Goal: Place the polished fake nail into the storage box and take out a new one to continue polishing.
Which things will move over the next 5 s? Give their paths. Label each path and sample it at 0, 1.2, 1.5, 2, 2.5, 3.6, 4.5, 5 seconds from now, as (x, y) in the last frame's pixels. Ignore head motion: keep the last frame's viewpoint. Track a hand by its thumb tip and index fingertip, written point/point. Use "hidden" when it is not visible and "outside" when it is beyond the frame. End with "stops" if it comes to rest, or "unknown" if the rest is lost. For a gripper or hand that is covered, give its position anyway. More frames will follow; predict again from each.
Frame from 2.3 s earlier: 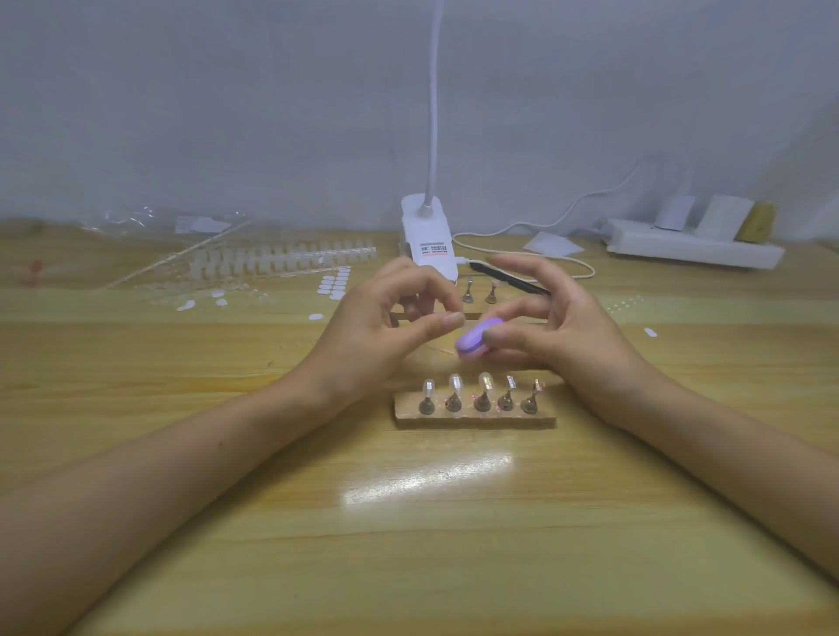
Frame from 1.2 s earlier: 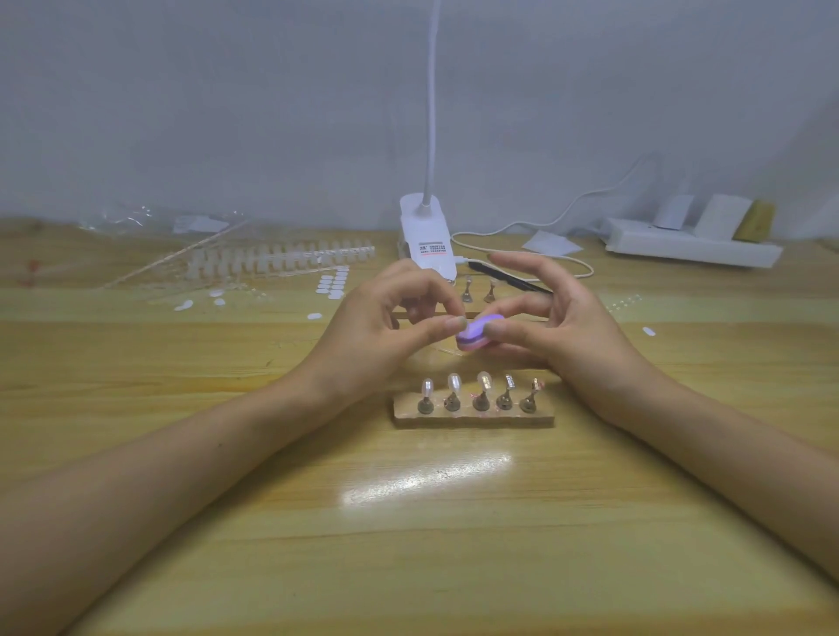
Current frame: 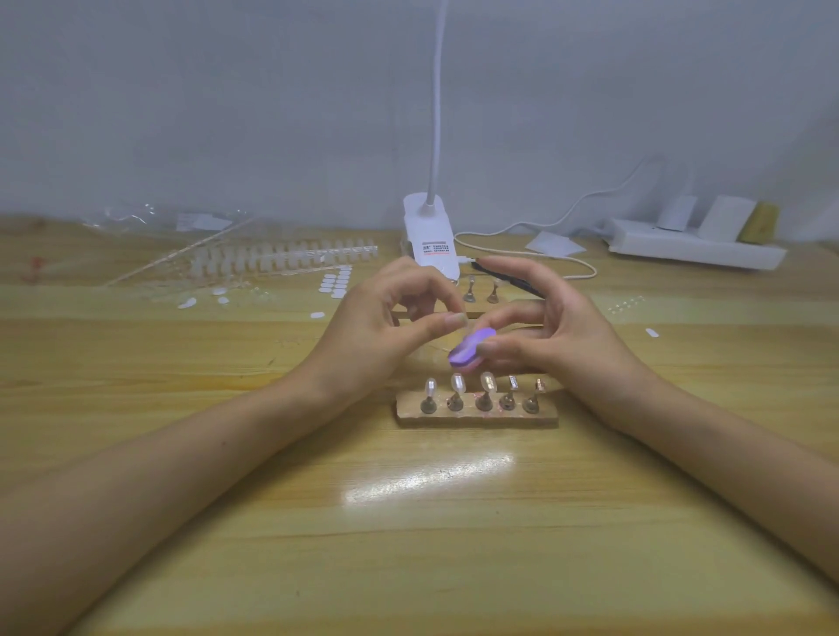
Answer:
purple and pink nail buffer: (472, 348) (484, 330) (491, 322) (490, 321) (492, 323) (493, 325) (472, 351) (475, 342)
right hand: (476, 344)/(479, 262) (495, 319)/(492, 257) (499, 312)/(503, 252) (501, 311)/(506, 246) (499, 315)/(506, 245) (498, 313)/(500, 252) (483, 332)/(484, 253) (485, 327)/(488, 248)

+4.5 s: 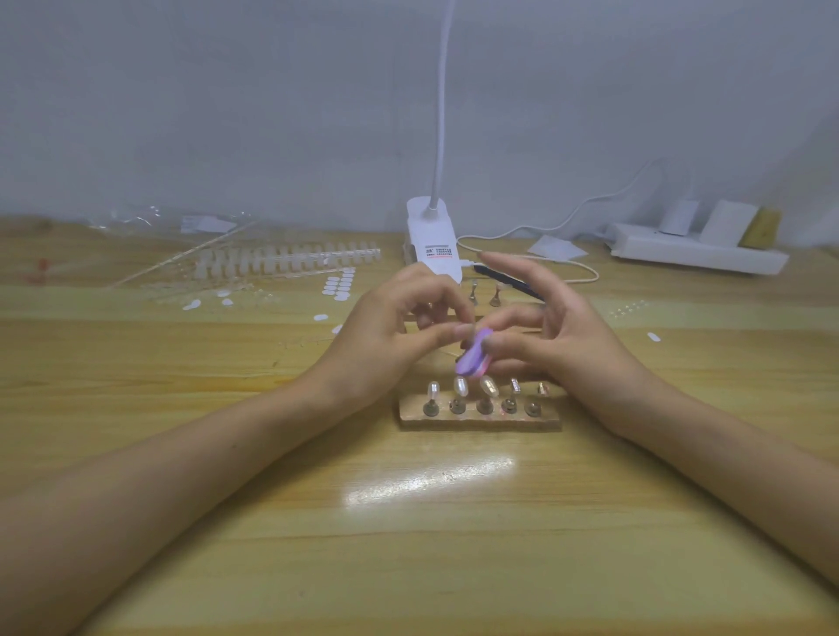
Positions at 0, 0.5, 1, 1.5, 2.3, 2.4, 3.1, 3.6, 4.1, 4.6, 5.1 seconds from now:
purple and pink nail buffer: (475, 354) (478, 345) (491, 326) (494, 317) (478, 344) (483, 336) (483, 335) (494, 318) (506, 309) (497, 325) (498, 321)
right hand: (486, 335)/(488, 256) (488, 331)/(491, 252) (499, 319)/(504, 249) (503, 316)/(511, 243) (488, 333)/(488, 255) (489, 326)/(495, 251) (492, 322)/(501, 243) (499, 309)/(515, 240) (514, 297)/(525, 240) (502, 313)/(505, 244) (506, 307)/(508, 244)

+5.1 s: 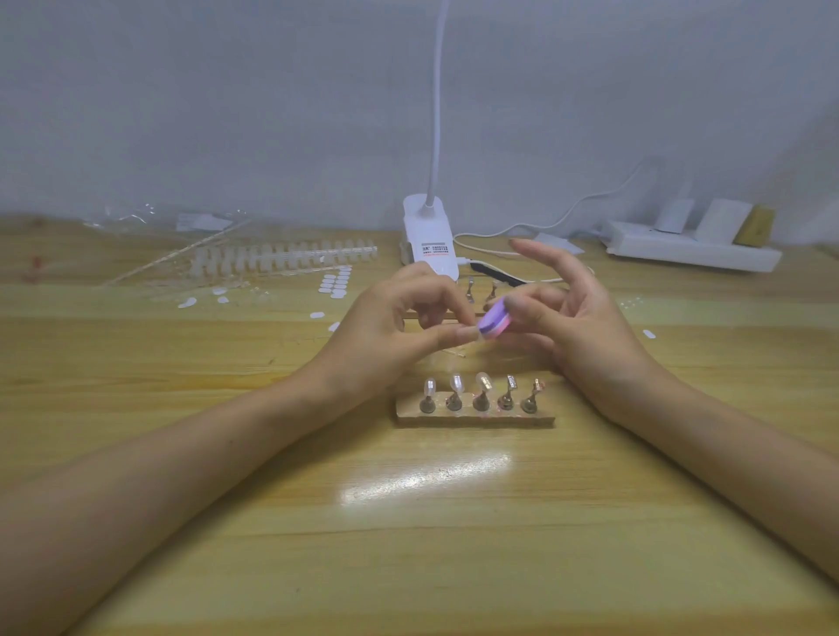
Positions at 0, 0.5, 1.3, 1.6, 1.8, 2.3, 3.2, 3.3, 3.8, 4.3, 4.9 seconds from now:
clear fake nail: (478, 330) (478, 326) (474, 321) (474, 319) (475, 325) (477, 310) (513, 382) (512, 383) (509, 384) (503, 373) (541, 326)
left hand: (479, 331)/(474, 329) (477, 328)/(474, 325) (474, 321)/(472, 320) (474, 320)/(471, 318) (478, 330)/(474, 327) (484, 310)/(477, 316) (535, 397)/(534, 308) (536, 395)/(535, 306) (519, 385)/(525, 312) (527, 396)/(534, 311) (435, 353)/(435, 331)
right hand: (502, 304)/(504, 242) (506, 303)/(504, 248) (496, 308)/(489, 252) (500, 307)/(503, 244) (504, 298)/(508, 242) (492, 335)/(482, 287) (508, 394)/(512, 382) (505, 395)/(511, 387) (505, 400)/(517, 393) (496, 375)/(514, 383) (541, 319)/(537, 343)

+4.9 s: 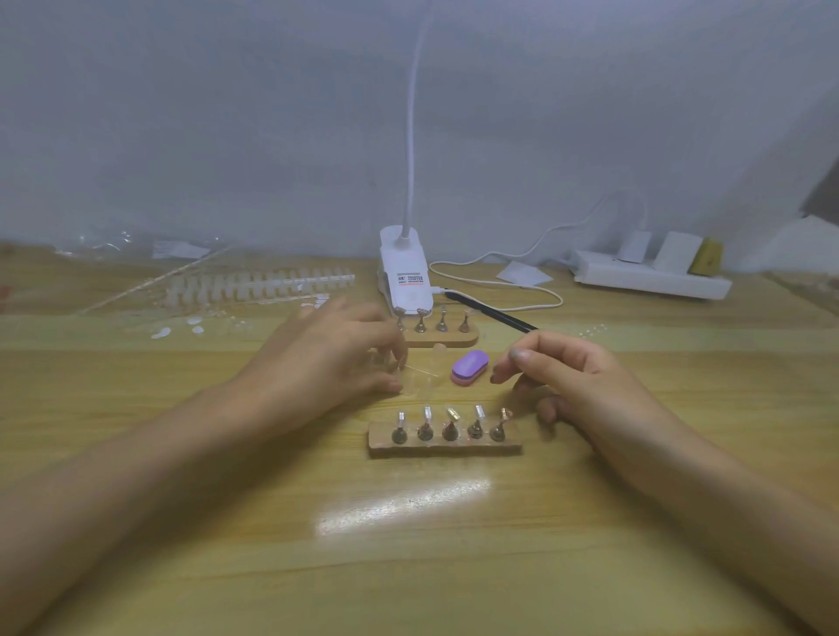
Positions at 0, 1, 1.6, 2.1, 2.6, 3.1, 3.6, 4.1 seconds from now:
clear fake nail: (507, 357) (449, 338) (444, 358) (445, 362) (447, 356) (448, 357) (444, 365) hidden
clear fake nail: hidden (426, 361) (421, 360) (419, 348) (426, 357) (435, 357) (414, 363) (445, 367)
left hand: (408, 382)/(408, 360) (433, 368)/(424, 369) (421, 359)/(410, 382) (424, 340)/(416, 371) (430, 353)/(413, 352) (435, 351)/(415, 353) (415, 361)/(407, 355) (447, 374)/(442, 361)
right hand: (508, 349)/(503, 373) (450, 345)/(454, 340) (445, 360)/(464, 363) (449, 354)/(466, 366) (454, 352)/(467, 360) (452, 357)/(463, 362) (449, 360)/(465, 352) (440, 376)/(455, 351)

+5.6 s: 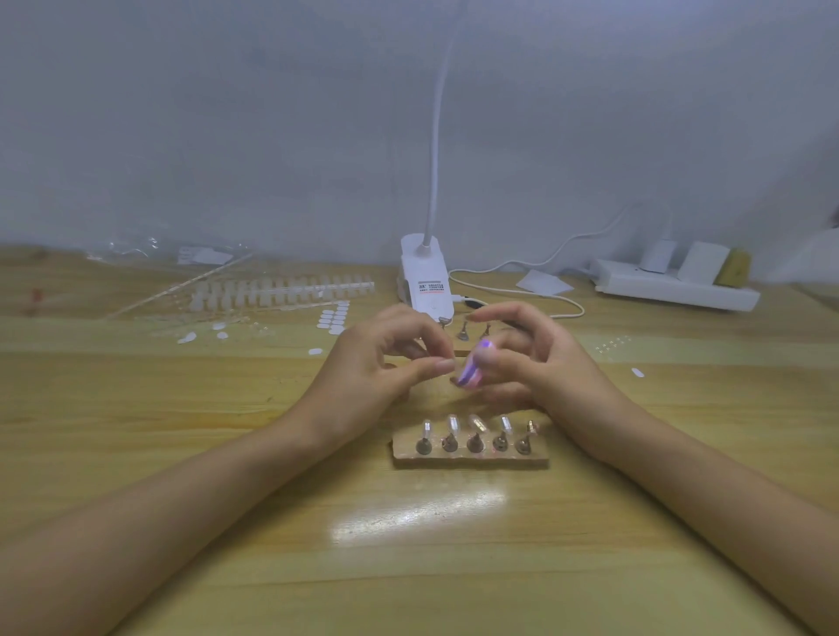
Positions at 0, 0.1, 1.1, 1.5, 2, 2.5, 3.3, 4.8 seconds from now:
purple and pink nail buffer: (476, 363) (480, 359) (477, 367) (480, 355) (480, 356) (479, 358) (466, 389) (472, 370)
right hand: (469, 361)/(471, 317) (473, 359)/(474, 316) (474, 360)/(483, 352) (477, 353)/(483, 347) (478, 356)/(489, 345) (476, 352)/(477, 339) (462, 378)/(470, 368) (470, 363)/(478, 353)

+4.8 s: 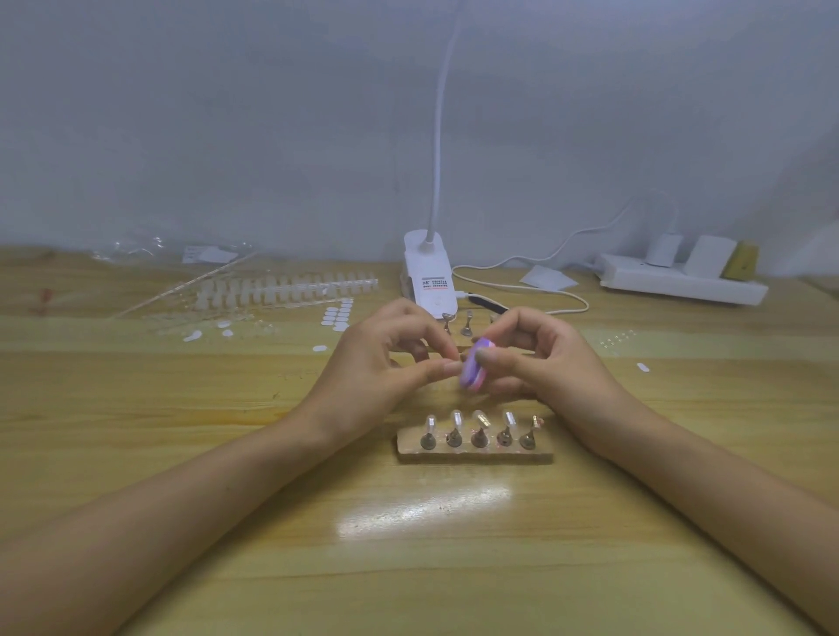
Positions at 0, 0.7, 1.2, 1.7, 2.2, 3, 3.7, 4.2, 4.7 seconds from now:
purple and pink nail buffer: (476, 365) (477, 360) (482, 350) (479, 360) (470, 382) (480, 355) (472, 370) (476, 363) (480, 357)

